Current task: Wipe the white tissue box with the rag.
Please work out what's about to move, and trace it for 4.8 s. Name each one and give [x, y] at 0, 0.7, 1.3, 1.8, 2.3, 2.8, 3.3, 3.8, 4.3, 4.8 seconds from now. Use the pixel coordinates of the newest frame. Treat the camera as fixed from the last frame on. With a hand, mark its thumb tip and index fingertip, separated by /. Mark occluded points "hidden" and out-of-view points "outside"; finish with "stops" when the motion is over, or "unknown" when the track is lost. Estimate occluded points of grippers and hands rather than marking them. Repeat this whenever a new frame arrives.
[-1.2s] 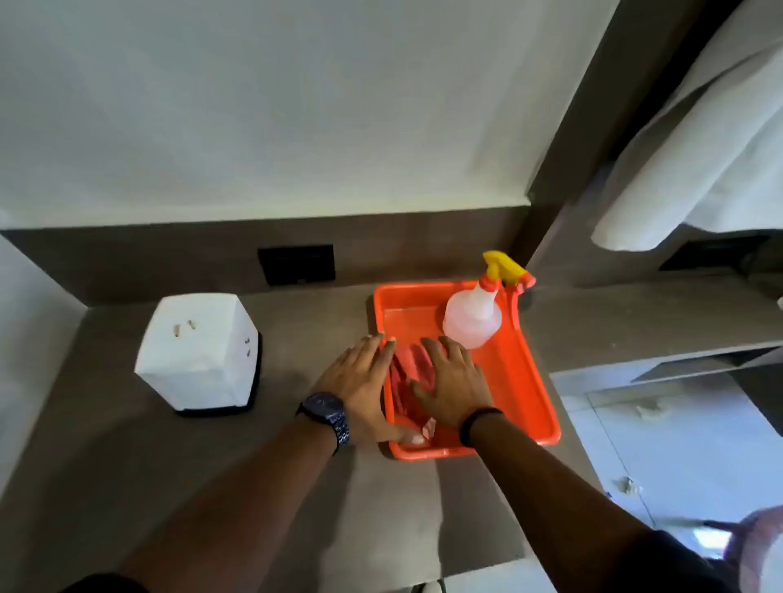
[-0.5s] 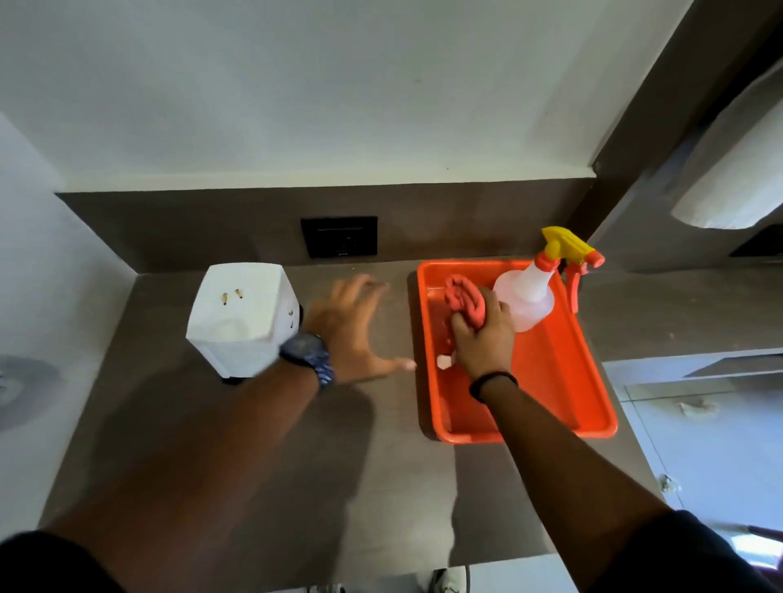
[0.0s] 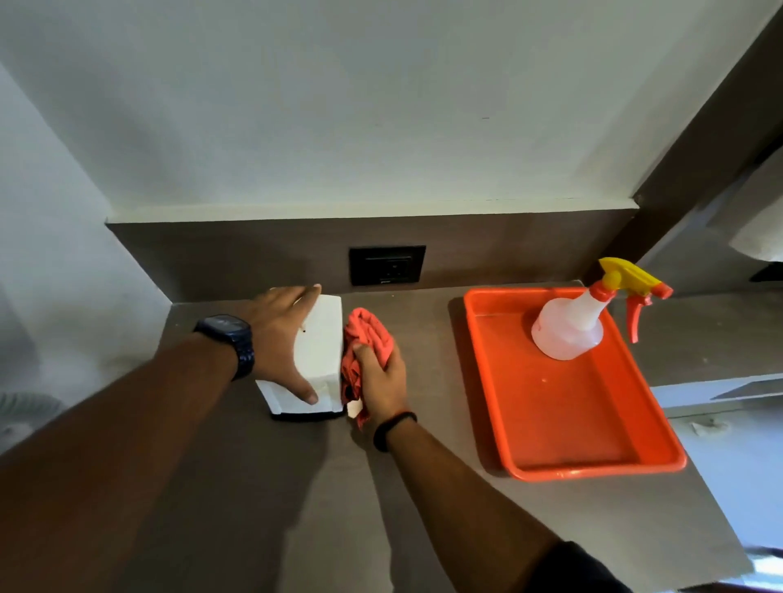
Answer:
red-orange rag: [365, 346] [349, 315] [349, 304] [341, 315] [344, 321] [372, 352] [289, 325] [316, 326] [318, 323] [304, 322]
left hand: [318, 402]/[316, 286] [320, 392]/[318, 295] [320, 394]/[319, 294] [321, 394]/[321, 296] [322, 391]/[320, 295] [343, 387]/[315, 286] [329, 389]/[241, 279] [330, 388]/[297, 301] [331, 387]/[296, 302] [331, 384]/[289, 305]
right hand: [352, 343]/[359, 321] [346, 303]/[345, 294] [345, 293]/[344, 283] [341, 300]/[340, 292] [343, 309]/[344, 304] [370, 338]/[364, 343] [285, 327]/[290, 295] [314, 321]/[319, 288] [318, 330]/[318, 297] [302, 330]/[299, 302]

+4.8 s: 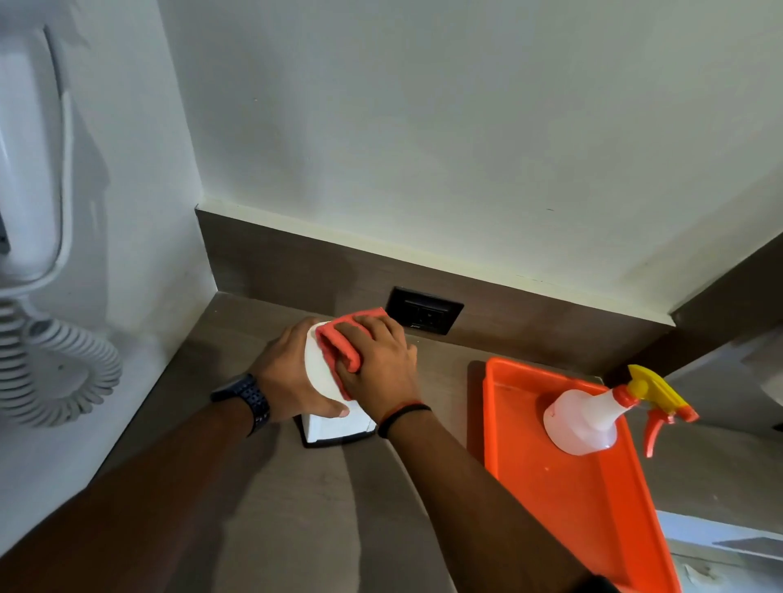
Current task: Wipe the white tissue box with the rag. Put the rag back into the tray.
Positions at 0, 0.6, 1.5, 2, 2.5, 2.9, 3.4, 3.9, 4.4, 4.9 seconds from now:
red-orange rag: [344, 345] [446, 376] [366, 372] [365, 367] [367, 352] [356, 357] [359, 367] [357, 376] [373, 391] [542, 456]
white tissue box: [334, 386] [349, 390] [319, 372] [319, 373] [319, 375] [313, 376] [312, 376] [312, 377] [319, 378] [320, 375]
left hand: [349, 409]/[329, 324] [363, 415]/[373, 324] [322, 412]/[339, 315] [321, 416]/[336, 319] [322, 415]/[336, 318] [324, 410]/[336, 326] [326, 411]/[343, 318] [323, 413]/[349, 318] [329, 426]/[351, 310] [525, 535]/[516, 410]
right hand: [336, 351]/[340, 324] [455, 364]/[460, 357] [359, 362]/[376, 348] [362, 357]/[372, 342] [370, 343]/[374, 330] [359, 344]/[364, 331] [366, 349]/[370, 338] [365, 360]/[368, 349] [393, 364]/[378, 365] [557, 431]/[551, 421]

